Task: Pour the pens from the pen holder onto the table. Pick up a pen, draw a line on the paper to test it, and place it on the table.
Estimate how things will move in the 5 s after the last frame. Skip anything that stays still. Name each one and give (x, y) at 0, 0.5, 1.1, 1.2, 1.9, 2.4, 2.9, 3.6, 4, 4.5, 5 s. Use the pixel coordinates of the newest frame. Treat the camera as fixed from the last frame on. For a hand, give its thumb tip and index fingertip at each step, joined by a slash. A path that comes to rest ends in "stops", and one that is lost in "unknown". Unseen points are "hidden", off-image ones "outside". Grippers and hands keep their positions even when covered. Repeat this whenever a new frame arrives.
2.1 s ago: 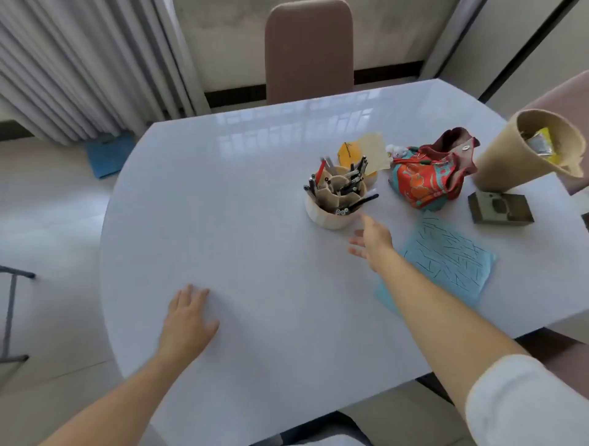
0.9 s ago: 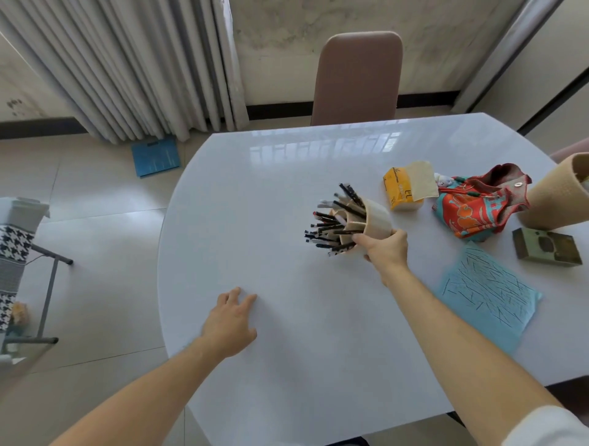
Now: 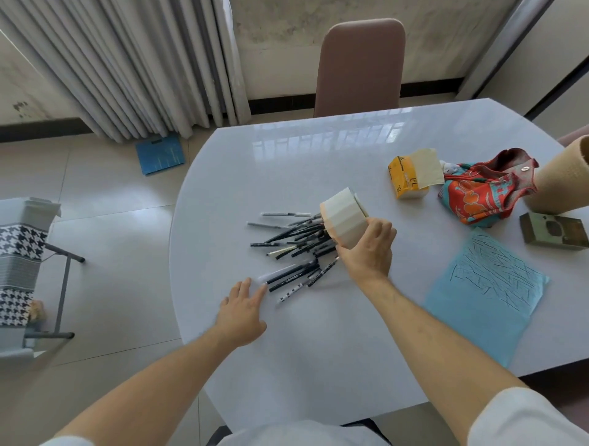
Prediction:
cream round pen holder: (345, 217) (380, 209) (404, 223) stops
scribbled blue paper: (488, 294) (488, 294) (488, 294) (488, 294) (490, 289) (419, 316) (373, 319) (380, 328) (380, 328) (380, 328) (389, 338)
bunch of assorted pens: (300, 243) (312, 242) stops
black printed pen with clear cap: hidden (330, 285) (330, 285) (330, 285) (330, 285) (330, 285) (330, 285) (356, 327) (366, 356) (388, 357) (423, 342)
left hand: (261, 321)/(263, 282) (260, 322)/(263, 282) (260, 320)/(263, 282) (260, 320)/(263, 282) (258, 316)/(259, 285) (269, 325)/(270, 298) (321, 301)/(314, 291) (341, 325)/(336, 310) (351, 352)/(349, 353) (353, 363)/(345, 367) (337, 363)/(331, 358)
right hand: (335, 249)/(367, 225) (370, 237)/(407, 220) (415, 236)/(414, 238) (419, 234)/(416, 238) (472, 316)/(468, 300) (398, 355)/(396, 334) (351, 366)/(349, 346) (355, 319)/(356, 325) (387, 365)/(378, 359) (386, 352)/(375, 355) (414, 334)/(407, 329)

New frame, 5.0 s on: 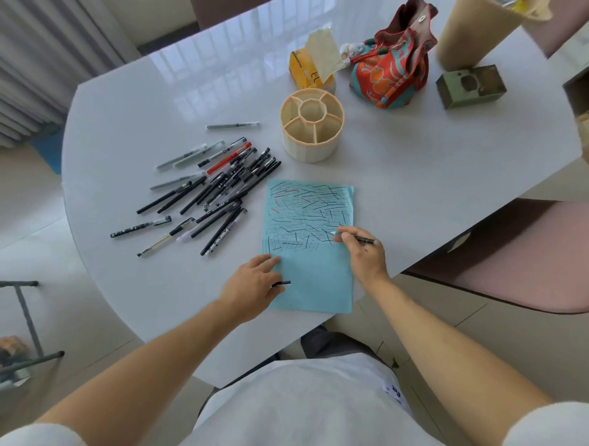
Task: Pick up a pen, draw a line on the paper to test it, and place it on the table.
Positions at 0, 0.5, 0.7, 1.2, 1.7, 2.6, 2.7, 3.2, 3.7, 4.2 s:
scribbled blue paper: (308, 246) (282, 268) stops
black printed pen with clear cap: (354, 238) (336, 249) (345, 244) (323, 255) (313, 252) (375, 217) (374, 216) (369, 214) stops
black-and-white spotted pen: (226, 232) (226, 232) (226, 232) (226, 232) (226, 232) (226, 232) (226, 232) (226, 232) (248, 201) (294, 279)
left hand: (281, 286)/(277, 284) (282, 283)/(278, 282) (283, 282)/(280, 281) (288, 269)/(287, 266) (289, 266)/(288, 271) (264, 303)/(265, 268) (263, 303)/(264, 268) (254, 311)/(257, 273) (253, 310)/(254, 275) (264, 299)/(265, 303)
right hand: (345, 234)/(338, 232) (328, 252)/(322, 250) (339, 247)/(334, 245) (314, 260)/(314, 261) (311, 251)/(309, 254) (375, 214)/(381, 204) (361, 208)/(364, 199) (235, 226)/(224, 227) (248, 213)/(249, 211) (284, 279)/(280, 287)

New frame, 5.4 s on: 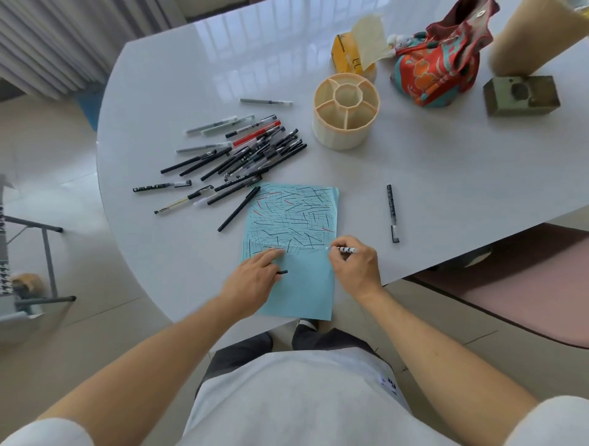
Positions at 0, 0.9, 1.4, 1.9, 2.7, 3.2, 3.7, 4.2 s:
black-and-white spotted pen: (343, 249) (320, 254) (375, 213) stops
solid black pen: (238, 209) (238, 209) (238, 209) (234, 212) (309, 242) (356, 239) (338, 240) (329, 246)
left hand: (279, 274)/(274, 278) (287, 263)/(283, 273) (246, 280)/(255, 251) (247, 284)/(254, 251) (285, 259)/(285, 249) (271, 260)/(268, 262) (274, 271)/(273, 270) (282, 262)/(281, 258)
right hand: (335, 250)/(332, 251) (313, 252)/(310, 259) (372, 211)/(379, 206) (251, 203)/(238, 197) (306, 240)/(305, 242) (350, 237)/(346, 246) (331, 243)/(325, 241) (324, 245)/(323, 246)

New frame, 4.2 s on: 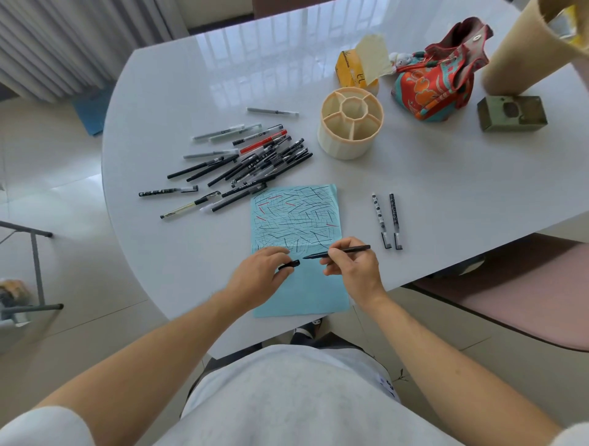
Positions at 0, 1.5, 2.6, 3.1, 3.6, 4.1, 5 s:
solid black pen: (337, 252) (359, 201) (361, 206) stops
black pen with silver tip: hidden hidden (305, 221) (381, 236) (342, 251) (342, 252) (356, 208)
left hand: (290, 267)/(288, 263) (253, 276)/(262, 255) (286, 250)/(283, 261) (276, 266)/(269, 272) (285, 276)/(280, 279) (293, 267)/(291, 266) (283, 268)/(282, 238)
right hand: (332, 251)/(331, 252) (362, 206)/(365, 200) (294, 230)/(293, 235) (369, 236)/(365, 240) (332, 252)/(326, 251) (332, 253)/(331, 255) (352, 209)/(355, 214)

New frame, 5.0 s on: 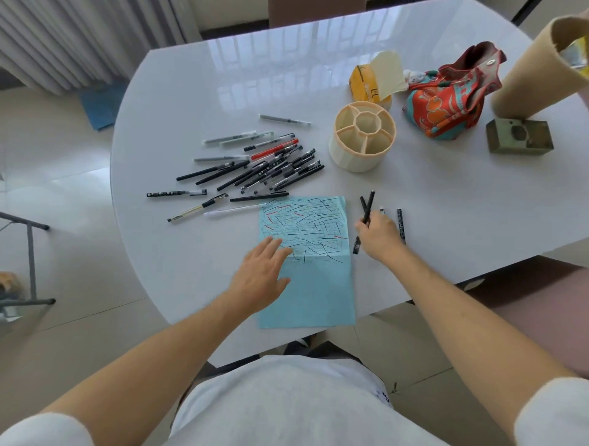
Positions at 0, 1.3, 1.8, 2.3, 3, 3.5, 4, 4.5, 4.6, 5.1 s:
scribbled blue paper: (306, 261) (297, 242) stops
black pen with silver tip: (364, 222) (381, 215) stops
translucent white pen: (234, 211) (304, 237) (335, 272) (332, 254) (343, 247) (323, 258) (312, 262) (225, 244) (207, 247) (212, 259)
black pen with white lettering: (259, 197) (259, 197) (259, 197) (259, 197) (259, 197) (259, 197) (259, 197) (259, 197) (253, 199) (277, 195)
left hand: (289, 278)/(289, 248) (270, 254)/(262, 235) (311, 280)/(300, 283) (310, 263)/(294, 266) (289, 271)/(279, 276) (294, 266)/(291, 265) (287, 269)/(286, 275) (221, 257)/(225, 275) (202, 260)/(204, 283) (200, 268)/(187, 281)
right hand: (360, 222)/(363, 227) (312, 242)/(311, 239) (339, 270)/(334, 270) (336, 248)/(330, 253) (333, 245)/(329, 246) (321, 254)/(320, 257) (304, 259)/(304, 263) (264, 212)/(266, 216) (270, 200)/(266, 192) (276, 206)/(273, 201)

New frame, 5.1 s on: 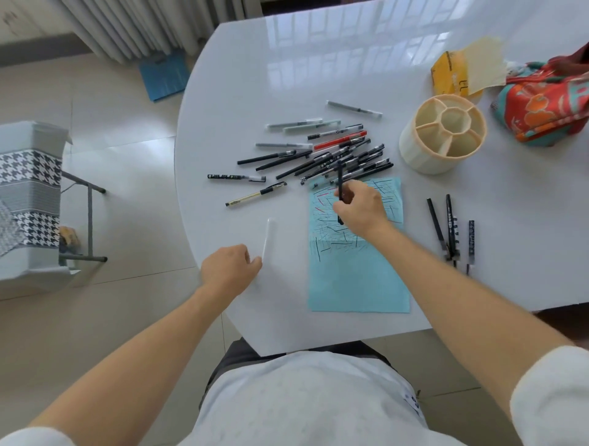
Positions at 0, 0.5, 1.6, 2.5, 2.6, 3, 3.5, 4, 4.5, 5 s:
black pen with white lettering: (341, 191) (390, 271) (425, 265) (397, 265) (397, 261) (437, 225) (439, 241) stops
matte black pen: hidden (363, 174) (363, 174) (363, 174) (363, 174) (363, 174) (363, 174) (378, 186) (396, 259) (427, 250)
left hand: (254, 256)/(241, 268) (362, 280)/(354, 284) (352, 270)/(346, 267) (367, 274)/(357, 279) (370, 272)/(360, 273) (346, 261)/(347, 255) (314, 270)/(323, 252) (323, 262)/(328, 245) (363, 266)/(358, 271) (358, 272)/(352, 270)
right hand: (338, 204)/(336, 198) (384, 267)/(381, 281) (413, 261)/(412, 262) (382, 262)/(378, 268) (383, 258)/(380, 263) (428, 217)/(432, 219) (382, 184)/(376, 179) (374, 189)/(373, 185) (401, 253)/(395, 261) (423, 251)/(421, 247)

